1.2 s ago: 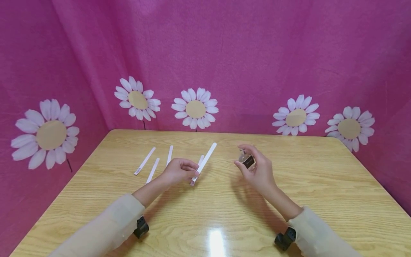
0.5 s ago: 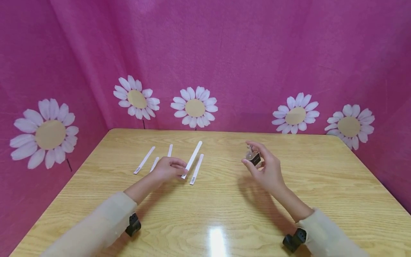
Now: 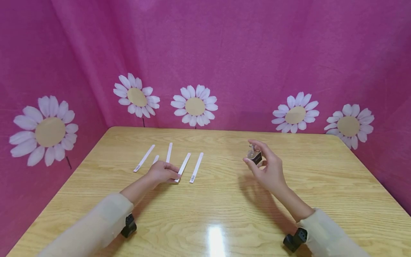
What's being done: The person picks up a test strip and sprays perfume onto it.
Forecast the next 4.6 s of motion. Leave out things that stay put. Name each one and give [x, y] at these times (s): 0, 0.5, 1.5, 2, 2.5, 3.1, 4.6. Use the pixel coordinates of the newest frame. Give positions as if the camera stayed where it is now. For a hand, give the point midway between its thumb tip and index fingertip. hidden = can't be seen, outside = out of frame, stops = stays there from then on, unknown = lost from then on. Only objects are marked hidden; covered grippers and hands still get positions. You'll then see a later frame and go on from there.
white paper test strip: [196, 168] [196, 168] [196, 168] [201, 166] [204, 168] [207, 162] [209, 162]
left hand: [184, 173] [179, 175] [195, 173] [200, 175] [201, 176] [203, 172] [206, 171]

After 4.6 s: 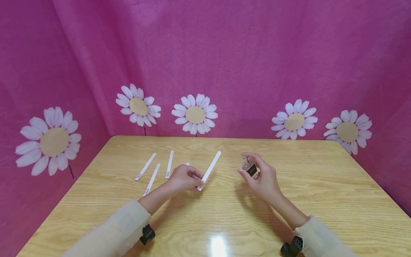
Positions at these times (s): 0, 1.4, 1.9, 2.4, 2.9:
white paper test strip: [209, 170] [200, 176] [200, 180] stops
small glass perfume bottle: [250, 168] [251, 164] [255, 166] [258, 169] [261, 171]
left hand: [206, 179] [200, 184] [199, 185] [196, 182] [187, 172]
right hand: [242, 161] [244, 157] [248, 159] [251, 161] [255, 165]

